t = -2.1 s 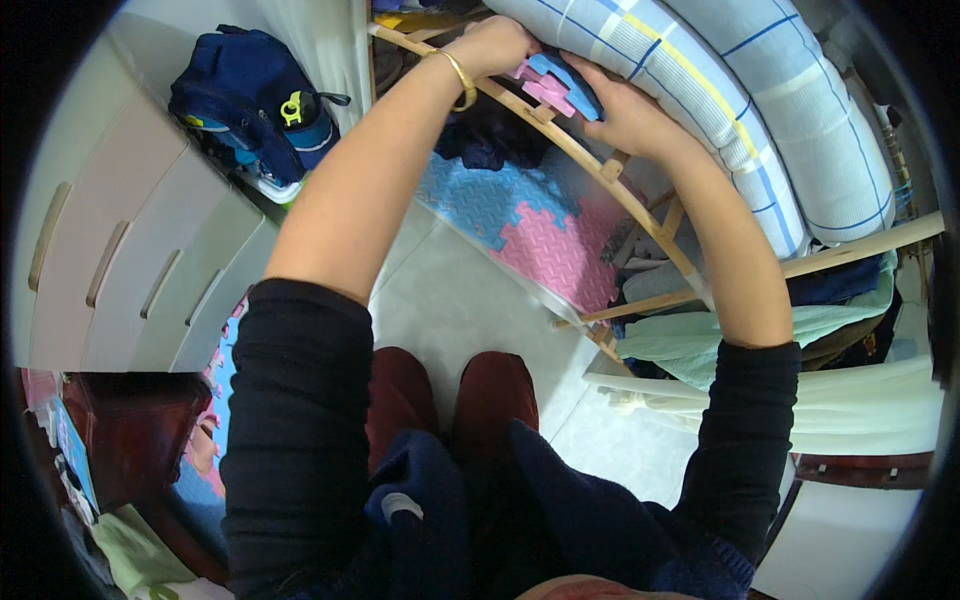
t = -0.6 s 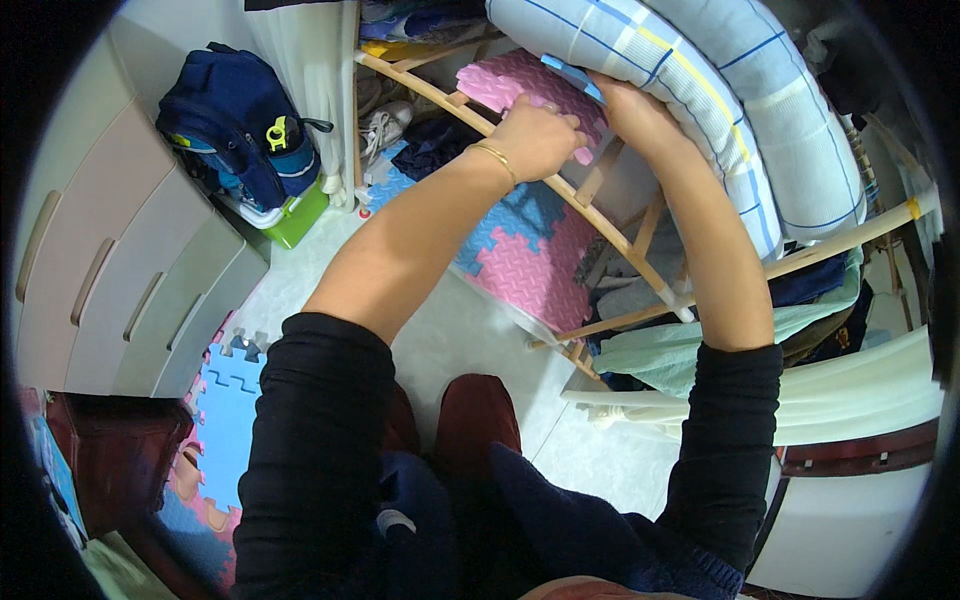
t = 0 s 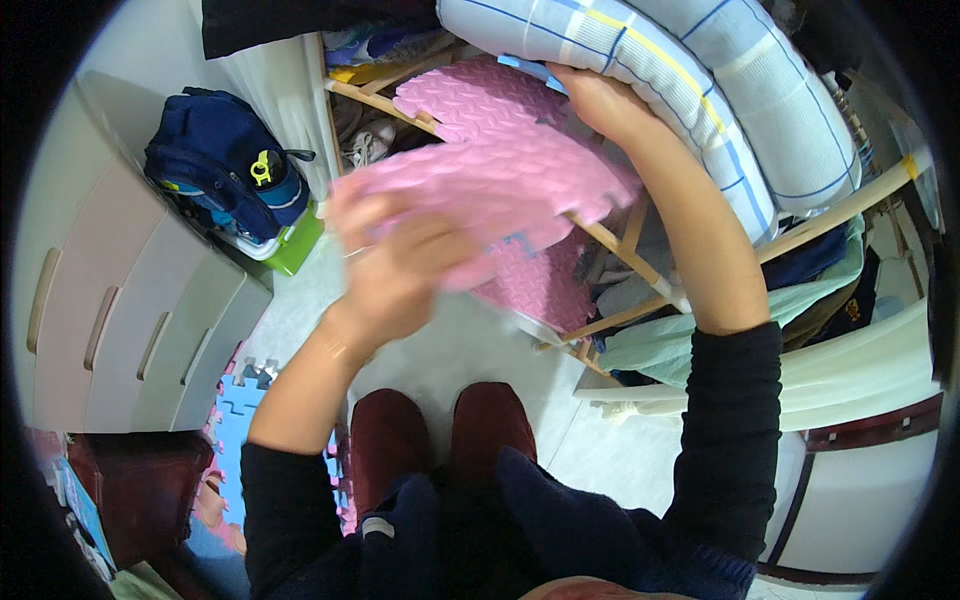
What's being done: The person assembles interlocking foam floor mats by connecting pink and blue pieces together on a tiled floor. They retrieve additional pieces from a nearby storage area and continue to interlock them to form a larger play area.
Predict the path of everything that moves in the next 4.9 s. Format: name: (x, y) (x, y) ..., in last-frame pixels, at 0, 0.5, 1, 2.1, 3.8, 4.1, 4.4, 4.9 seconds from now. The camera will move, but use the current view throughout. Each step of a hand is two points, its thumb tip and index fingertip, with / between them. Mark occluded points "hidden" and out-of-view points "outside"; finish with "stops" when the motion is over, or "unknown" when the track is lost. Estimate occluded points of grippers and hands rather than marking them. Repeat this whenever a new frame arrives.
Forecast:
pink foam half tile: (487, 195) (432, 355) (588, 370) (550, 160) (537, 175) (521, 171) (539, 165) (549, 171)
blue foam half tile: (533, 72) (512, 147) hidden (580, 109) (488, 115) (488, 115) (488, 115) hidden
folded blue plaid quilt: (705, 97) (634, 129) (634, 129) (709, 145) (629, 111) stops
left hand: (441, 260)/(456, 249) (296, 237)/(297, 234) (521, 161)/(536, 159) (559, 93)/(564, 88) (492, 182)/(509, 162) (470, 154)/(502, 138) (498, 144)/(521, 133) (515, 160)/(527, 134)
right hand: (563, 77)/(547, 55) (527, 259)/(528, 223) (630, 392)/(607, 336) (593, 158)/(586, 152) (524, 143)/(527, 130) (530, 208)/(544, 153) (574, 188)/(567, 151) (559, 194)/(566, 149)

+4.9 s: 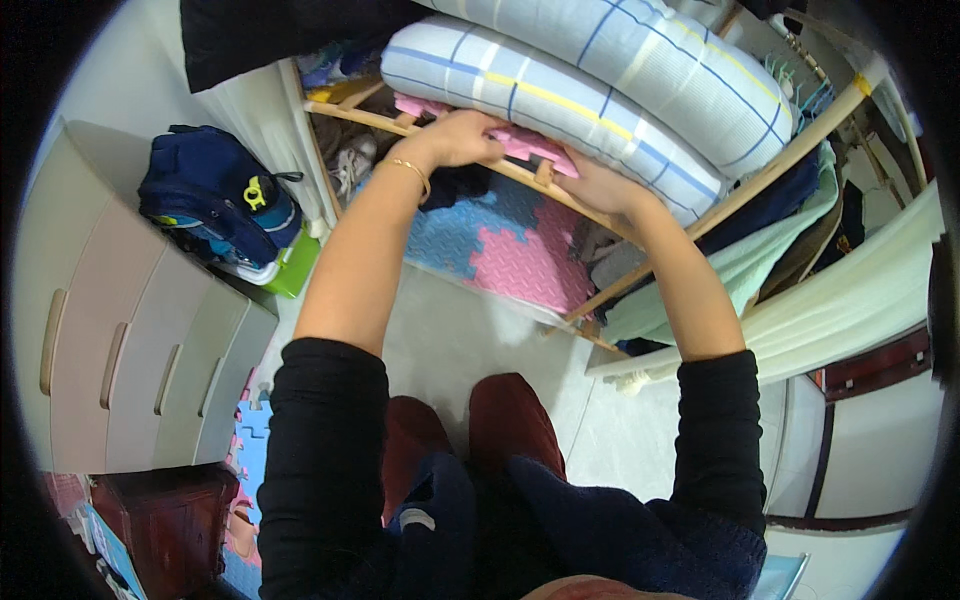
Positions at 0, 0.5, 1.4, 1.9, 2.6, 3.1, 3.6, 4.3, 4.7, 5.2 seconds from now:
pink foam half tile: (533, 151) (529, 150) (508, 107) stops
blue foam half tile: hidden hidden (466, 91) (494, 100) (449, 68) (423, 56) (398, 47) (403, 34) (402, 34) (399, 59)
second pink foam piece: (420, 108) (420, 108) (404, 93) (398, 83) hidden hidden hidden hidden hidden hidden
folded blue plaid quilt: (607, 90) (601, 77) (620, 66) (636, 34) (676, 17) (675, 14) (679, 14) (673, 18) (674, 15) (676, 10)
left hand: (500, 149)/(509, 124) (519, 152)/(509, 131) (466, 67)/(473, 64) (531, 84)/(510, 68) (491, 56)/(471, 46) (446, 31)/(432, 26) (434, 36)/(421, 28) (417, 39)/(407, 34) stops
right hand: (547, 175)/(548, 133) (555, 150)/(561, 123) (510, 70)/(524, 54) (533, 75)/(542, 68) (544, 69)/(550, 64) (546, 49)/(550, 46) (548, 34)/(550, 33) (549, 43)/(548, 39) (553, 48)/(553, 44) (551, 37)/(549, 34)

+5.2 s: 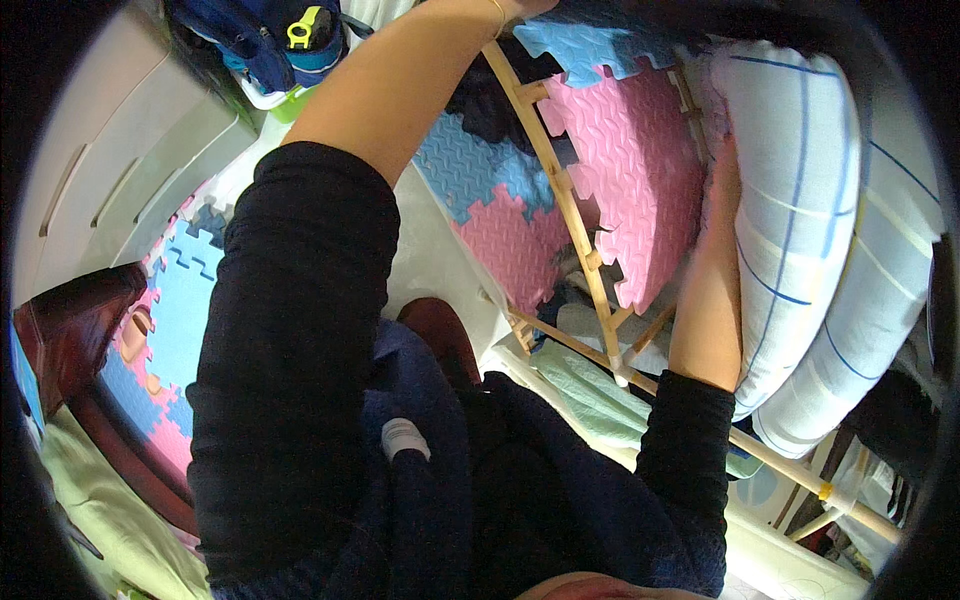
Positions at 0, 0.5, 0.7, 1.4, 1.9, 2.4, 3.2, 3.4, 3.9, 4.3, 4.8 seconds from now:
blue foam half tile: (593, 48) (581, 56) (612, 54) hidden hidden hidden hidden hidden hidden hidden hidden
folded blue plaid quilt: (833, 232) (838, 240) (835, 231) (712, 269) (692, 253) (749, 124) stops
stack of pink and blue foam tiles: (183, 307) (183, 307) (183, 307) (183, 307) (183, 307) (183, 307) (219, 325) (209, 326) (211, 328) (221, 319) (283, 368)
left hand: (612, 7)/outside (609, 2)/outside (605, 6)/outside outside (649, 100)/(650, 77) (183, 383)/(187, 384) (218, 365)/(224, 369) (207, 363)/(217, 375) (202, 360)/(212, 369) (191, 359)/(206, 349) (290, 421)/(258, 386)
right hand: (728, 130)/(728, 116) (729, 135)/(728, 125) (716, 122)/(716, 112) (596, 341)/(608, 328) (607, 263)/(645, 248) (468, 267)/(490, 244) (267, 337)/(256, 300) (271, 337)/(258, 301) (267, 329)/(251, 298) (261, 325)/(250, 295) (311, 337)/(304, 325)

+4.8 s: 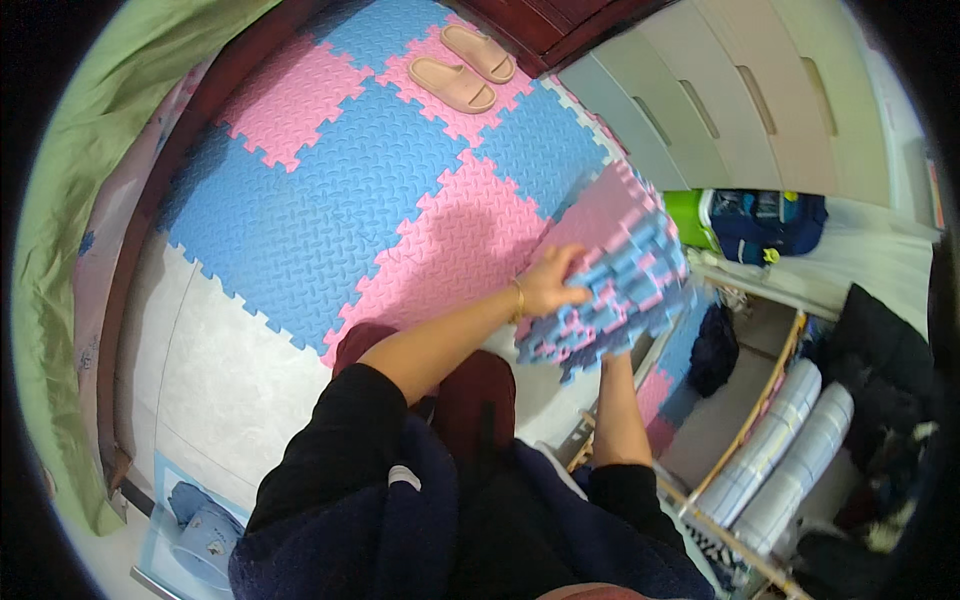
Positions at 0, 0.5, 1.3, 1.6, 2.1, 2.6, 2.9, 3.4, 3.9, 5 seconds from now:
stack of pink and blue foam tiles: (607, 277) (548, 437) (417, 377) (398, 382) stops
pink foam tile: (593, 232) (520, 385) (404, 373) (389, 383) (402, 378) (182, 322) (188, 287) (183, 298) (174, 300) (176, 306)
left hand: (587, 299)/(580, 248) (529, 458)/(534, 396) (487, 461)/(482, 425) (427, 447)/(430, 419) (346, 414)/(339, 392) (182, 353)/(174, 349) (170, 322)/(161, 328) (166, 332)/(155, 341) (163, 335)/(152, 346) (248, 269)/(230, 256)
right hand: (620, 295)/(604, 280) (572, 442)/(566, 416) (467, 400)/(455, 395) (453, 372)/(440, 371) (469, 380)/(483, 364) (349, 373)/(344, 345) stops

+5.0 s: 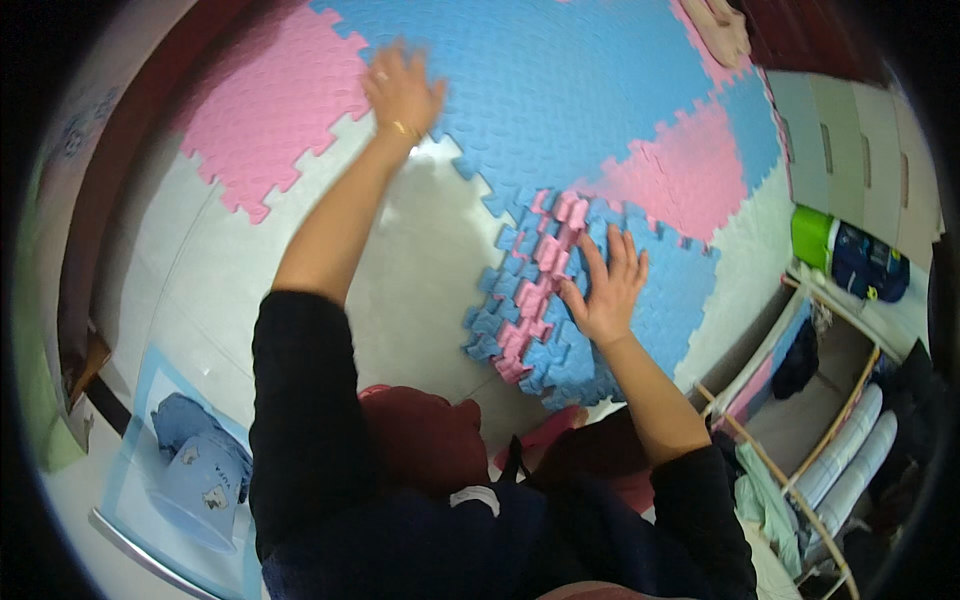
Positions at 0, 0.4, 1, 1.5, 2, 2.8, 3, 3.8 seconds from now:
blue foam tile: (653, 300) (647, 307) (627, 278) (360, 236) (372, 222) (372, 220) (364, 226) (364, 226)
blue foam tile: hidden hidden hidden (646, 287) (646, 287) (646, 287) (646, 287) (624, 290)
left hand: (434, 81)/(416, 52) (555, 309)/(569, 282) (551, 297)/(517, 233) (325, 282)/(276, 270) (344, 277)/(302, 261) (379, 198)/(349, 161) (422, 147)/(410, 104) (541, 342)/(538, 287)
right hand: (566, 280)/(586, 239) (595, 264)/(618, 237) (698, 311)/(718, 305) (436, 228)/(454, 174) (436, 211)/(445, 163) (430, 222)/(433, 155) (424, 225)/(429, 162) (701, 316)/(687, 314)

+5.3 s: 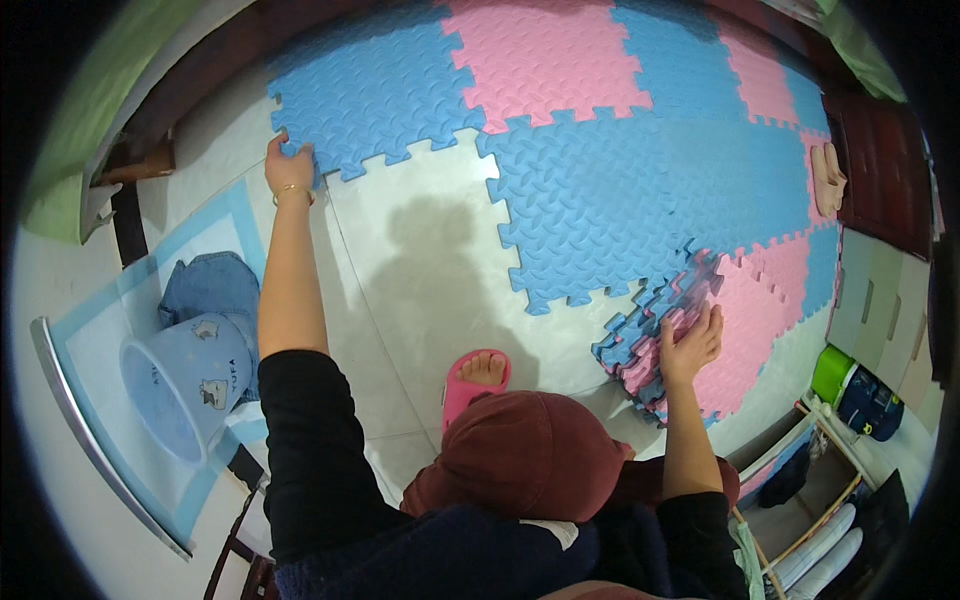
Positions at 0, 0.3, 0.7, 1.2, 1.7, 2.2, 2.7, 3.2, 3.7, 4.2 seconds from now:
pink foam tile: (730, 333) (730, 333) (725, 336) (722, 323) (692, 269) (410, 232) stops
blue foam tile: hidden hidden hidden hidden (706, 360) (706, 360) (706, 360) (706, 360) (706, 360) (690, 348)
left hand: (308, 145)/(286, 136) (421, 161)/(400, 131) (663, 367)/(670, 329) (691, 348)/(683, 316) (636, 272)/(611, 247) (357, 291)/(335, 290) (357, 287)/(332, 269) (441, 191)/(401, 158) (459, 192)/(423, 148) (447, 188)/(418, 147)
right hand: (667, 321)/(709, 304) (704, 329)/(733, 316) (747, 381)/(736, 386) (758, 350)/(747, 354) (757, 324)/(755, 319) (477, 258)/(494, 213) (490, 269)/(495, 224) (554, 335)/(560, 297) (687, 334)/(698, 312) (740, 363)/(746, 358)

